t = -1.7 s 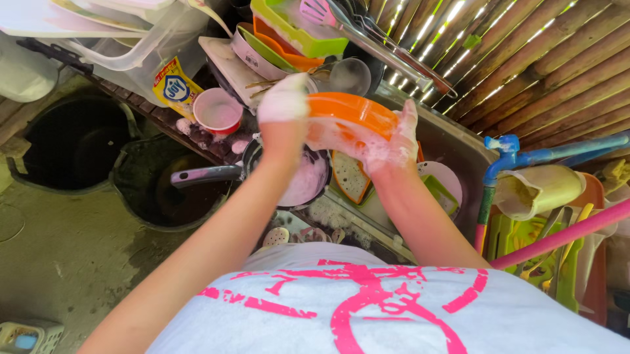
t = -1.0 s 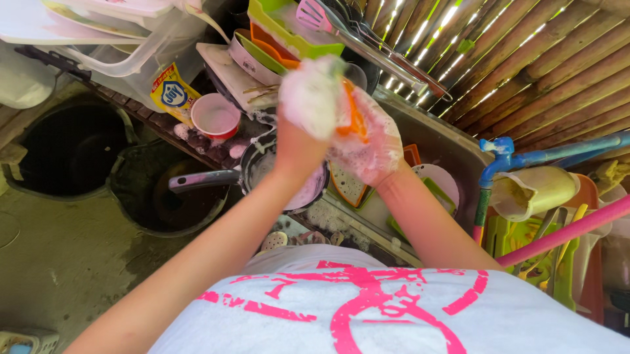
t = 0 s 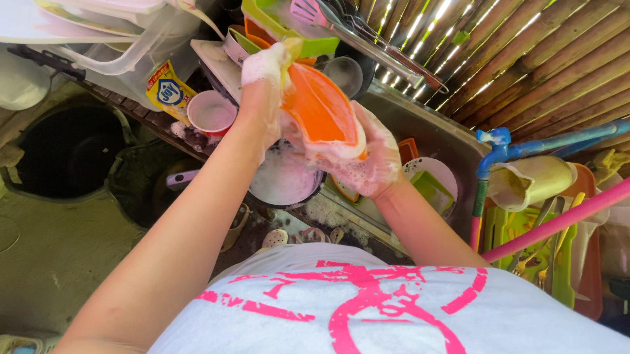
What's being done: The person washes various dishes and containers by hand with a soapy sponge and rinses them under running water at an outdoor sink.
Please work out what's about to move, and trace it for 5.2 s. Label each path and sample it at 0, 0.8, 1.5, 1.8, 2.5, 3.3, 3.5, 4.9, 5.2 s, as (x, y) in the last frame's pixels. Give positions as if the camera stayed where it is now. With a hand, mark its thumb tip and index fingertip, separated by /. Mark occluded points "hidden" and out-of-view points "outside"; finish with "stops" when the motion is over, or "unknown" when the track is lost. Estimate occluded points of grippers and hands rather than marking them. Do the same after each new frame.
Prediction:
orange plastic container: (323, 113) (344, 106) (339, 130) (348, 126) (341, 128) (334, 116) (338, 105) (305, 0) (301, 24)
soapy yellow sponge: (285, 57) (344, 106) (319, 103) (324, 116) (320, 99) (347, 154) (344, 145) (320, 45) (298, 91)
left hand: (283, 51)/(301, 49) (339, 109)/(342, 99) (321, 77)/(309, 86) (341, 133)/(345, 116) (329, 93)/(318, 71) (364, 156)/(351, 163) (351, 149)/(351, 149) outside/(309, 9) (285, 46)/(295, 65)
right hand: (358, 106)/(320, 101) (361, 104)/(341, 99) (366, 99)/(328, 94) (376, 92)/(334, 84) (358, 103)/(329, 96) (351, 124)/(323, 122) (355, 106)/(329, 105) outside/(329, 12) (351, 25)/(346, 25)

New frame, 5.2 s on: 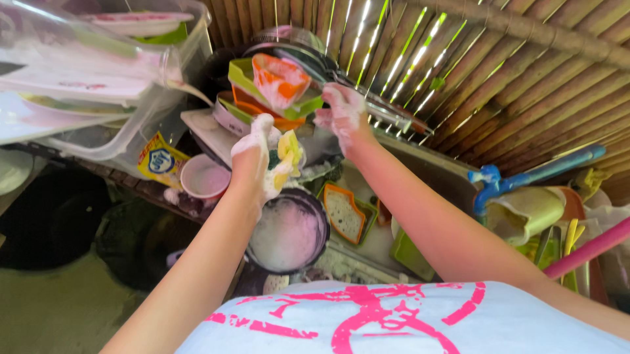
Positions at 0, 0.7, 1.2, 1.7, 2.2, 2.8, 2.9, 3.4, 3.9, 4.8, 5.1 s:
soapy yellow sponge: (285, 157) (314, 228) (305, 219) (307, 220) (290, 212) (319, 196) (312, 195) (352, 186) (337, 189) (271, 195) (322, 219)
green rectangular plastic tray: (413, 252) (413, 252) (429, 231) (429, 230) (413, 199) (388, 194) (389, 197) (361, 216) (323, 199) (291, 256) (276, 242)
black saucepan with handle: (283, 232) (283, 232) (289, 217) (290, 217) (282, 218) (290, 258) (290, 258) (290, 258) hidden hidden hidden
left hand: (269, 118)/(280, 133) (311, 229)/(310, 220) (306, 230)/(303, 218) (309, 237)/(303, 220) (292, 230)/(288, 224) (327, 209)/(329, 197) (324, 211)/(326, 200) (363, 191)/(351, 166) (356, 199)/(348, 177) (287, 187)/(283, 179) (328, 221)/(318, 205)
right hand: (330, 90)/(325, 88) (396, 220)/(390, 218) (405, 237)/(413, 233) (391, 240)/(402, 242) (436, 195)/(433, 203) (431, 184)/(408, 170) (426, 184)/(405, 166) (390, 172)/(360, 165) (374, 172)/(352, 164) (338, 189)/(314, 188) (341, 185)/(317, 182)

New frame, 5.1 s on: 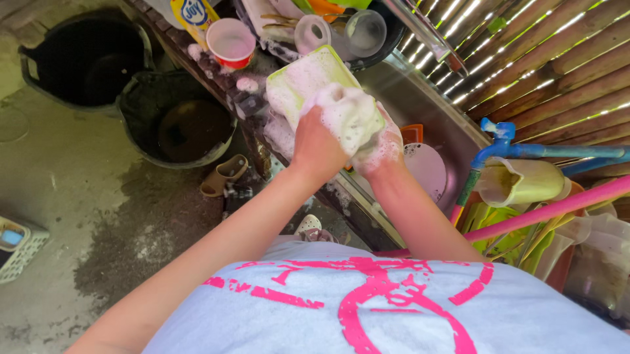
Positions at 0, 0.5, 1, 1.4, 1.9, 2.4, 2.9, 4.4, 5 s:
soapy yellow sponge: (352, 116) (340, 112) (323, 108) (317, 98) (252, 35) (317, 51) (315, 67) (233, 22) (243, 17)
green rectangular plastic tray: (315, 98) (304, 80) (284, 76) (283, 75) (273, 96) (309, 108) (296, 86) (274, 74) (290, 73)
left hand: (358, 120)/(354, 100) (348, 122)/(347, 113) (332, 112)/(327, 92) (337, 98)/(329, 88) (257, 43)/(265, 25) (324, 61)/(323, 54) (321, 71)/(320, 39) (228, 6)/(242, 6) (260, 7)/outside
right hand: (377, 99)/(353, 87) (364, 93)/(337, 85) (347, 87)/(323, 83) (342, 86)/(329, 83) (327, 77)/(302, 78) (302, 76)/(305, 59) (295, 75)/(303, 49) (278, 85)/(286, 44) (295, 90)/(315, 72)

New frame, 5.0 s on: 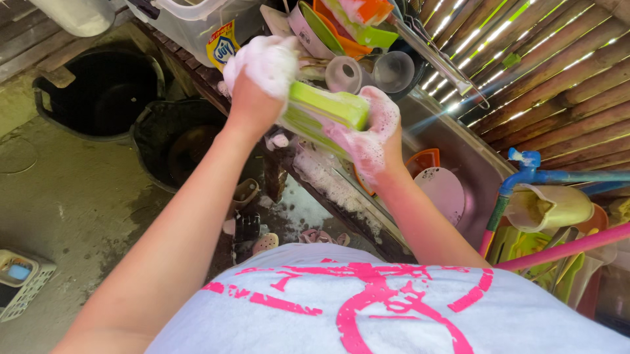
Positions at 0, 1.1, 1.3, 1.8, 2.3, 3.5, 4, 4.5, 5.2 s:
soapy yellow sponge: (278, 67) (317, 58) (316, 63) (330, 44) (422, 111) (403, 60) (439, 90) (452, 103) (331, 40)
green rectangular plastic tray: (321, 116) (357, 119) (357, 123) (368, 110) (390, 78) (416, 114) (416, 131) (380, 83) (382, 99)
left hand: (294, 58)/(298, 38) (327, 60)/(330, 55) (329, 52)/(336, 45) (355, 14)/(341, 16) (448, 114)/(446, 105) (425, 67)/(422, 65) (438, 110)/(441, 82) (469, 134)/(471, 123) (340, 26)/(354, 17)
right hand: (325, 131)/(345, 115) (363, 132)/(388, 122) (367, 135)/(386, 125) (376, 137)/(389, 126) (406, 113)/(420, 94) (430, 119)/(444, 99) (431, 122)/(443, 101) (442, 120)/(443, 105) (406, 151)/(412, 124)

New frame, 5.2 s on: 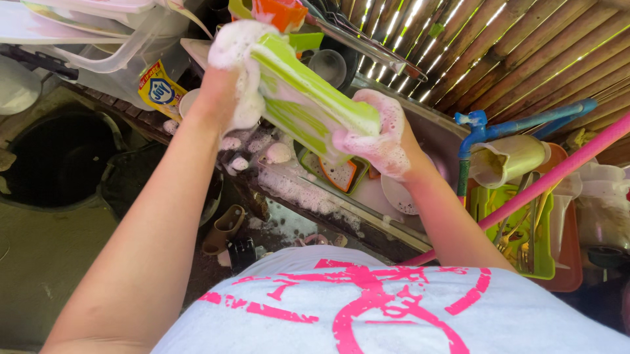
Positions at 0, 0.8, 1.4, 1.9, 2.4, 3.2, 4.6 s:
soapy yellow sponge: (252, 54) (310, 56) (300, 63) (317, 68) (324, 65) (357, 105) (274, 71)
green rectangular plastic tray: (310, 98) (344, 102) (333, 105) (352, 118) (354, 118) (357, 135) (324, 120)
left hand: (255, 40)/(268, 29) (334, 45)/(338, 34) (309, 42)/(310, 41) (329, 84)/(342, 59) (340, 84)/(349, 61) (362, 126)/(361, 101) (288, 48)/(293, 47)
right hand: (343, 141)/(345, 114) (335, 116)/(360, 101) (324, 128)/(344, 111) (354, 128)/(369, 99) (355, 130)/(368, 107) (345, 132)/(362, 116) (340, 123)/(351, 103)

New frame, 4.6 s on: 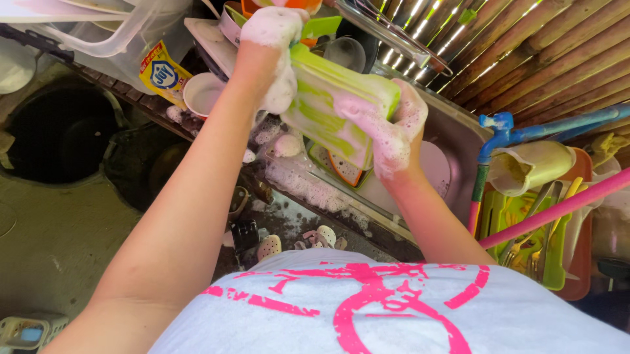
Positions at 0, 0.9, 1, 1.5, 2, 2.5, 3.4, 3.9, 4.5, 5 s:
soapy yellow sponge: (283, 49) (429, 37) (441, 40) (426, 26) (438, 16) (440, 2) (522, 68) (469, 101) (422, 40) (451, 56)
green rectangular plastic tray: (335, 106) (398, 107) (406, 107) (423, 91) (476, 78) (481, 61) (484, 34) (451, 66) (430, 91) (450, 94)
left hand: (299, 23)/(305, 23) (412, 49)/(426, 23) (435, 65)/(448, 36) (442, 35)/(446, 25) (467, 9)/(456, 10) (438, 21)/(443, 5) (545, 78)/(568, 45) (468, 116)/(485, 101) (442, 42)/(437, 33) (460, 59)/(466, 49)
right hand: (352, 110)/(366, 87) (398, 76)/(417, 43) (412, 66)/(428, 48) (426, 107)/(430, 89) (477, 92)/(494, 69) (499, 70)/(511, 53) (595, 53)/(524, 27) (539, 88)/(476, 71) (498, 84)/(445, 70) (500, 92)/(460, 61)

